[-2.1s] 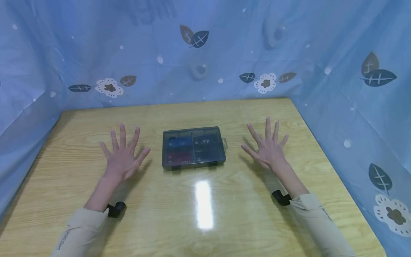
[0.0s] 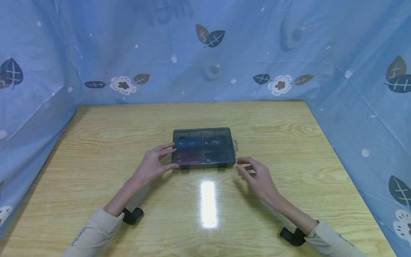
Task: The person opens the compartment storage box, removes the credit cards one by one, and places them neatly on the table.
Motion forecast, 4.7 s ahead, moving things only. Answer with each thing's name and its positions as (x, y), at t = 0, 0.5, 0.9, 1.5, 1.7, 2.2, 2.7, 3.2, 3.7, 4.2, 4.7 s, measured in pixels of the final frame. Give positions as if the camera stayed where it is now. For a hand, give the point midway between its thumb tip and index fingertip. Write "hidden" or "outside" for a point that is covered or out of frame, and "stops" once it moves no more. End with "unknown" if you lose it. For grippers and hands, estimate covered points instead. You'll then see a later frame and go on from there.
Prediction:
right hand: (238, 164) (229, 173) (223, 170) (218, 167) (219, 168) (218, 168) (216, 170) (214, 170) (215, 169) (213, 172) (214, 178)

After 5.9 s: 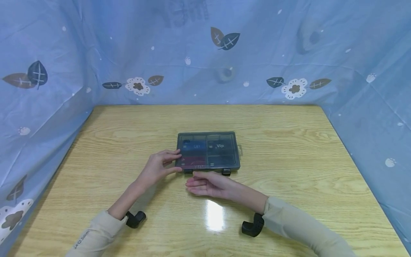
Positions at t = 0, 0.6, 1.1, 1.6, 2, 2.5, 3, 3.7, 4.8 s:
right hand: (191, 178) (184, 175) (183, 173) (183, 173) (184, 172) (183, 177) (185, 180) (210, 177) (237, 166)

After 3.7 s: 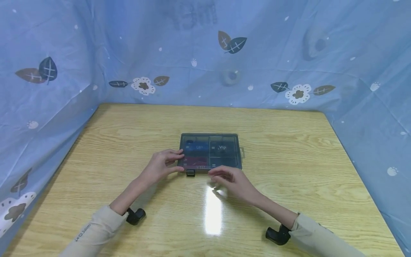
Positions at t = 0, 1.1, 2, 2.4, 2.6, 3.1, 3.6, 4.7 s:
right hand: (212, 177) (239, 168) (243, 149) (247, 128) (245, 119) (242, 110) (240, 108) (236, 114)

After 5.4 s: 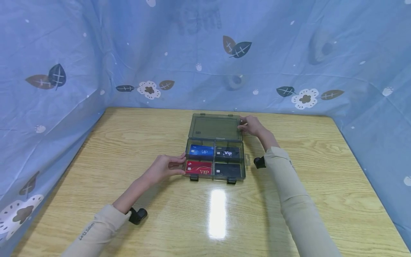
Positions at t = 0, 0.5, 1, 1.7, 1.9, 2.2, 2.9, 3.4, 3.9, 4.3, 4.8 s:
right hand: (240, 122) (241, 124) (252, 122) (259, 130) (258, 133) (257, 138) (252, 154) (249, 169) (244, 173) (240, 172) (242, 171)

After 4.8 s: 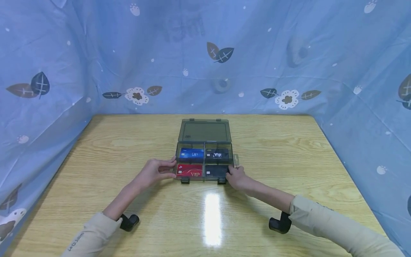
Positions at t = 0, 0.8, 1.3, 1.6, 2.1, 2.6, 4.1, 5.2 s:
plain black chip card: (217, 171) (217, 170) (216, 168) (217, 168) (218, 167) (226, 164) (252, 145) (254, 133)
right hand: (231, 170) (229, 168) (224, 167) (223, 165) (225, 166) (235, 161) (261, 144) (262, 132)

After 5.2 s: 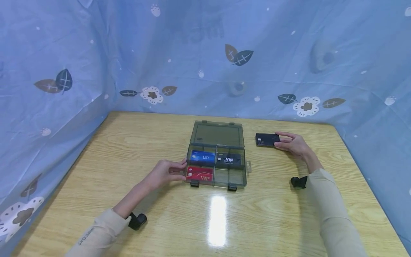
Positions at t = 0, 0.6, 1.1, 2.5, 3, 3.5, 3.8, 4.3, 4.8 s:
right hand: (277, 139) (275, 136) (272, 135) (270, 135) (278, 130) (275, 139) (270, 142) (262, 148) (254, 153)

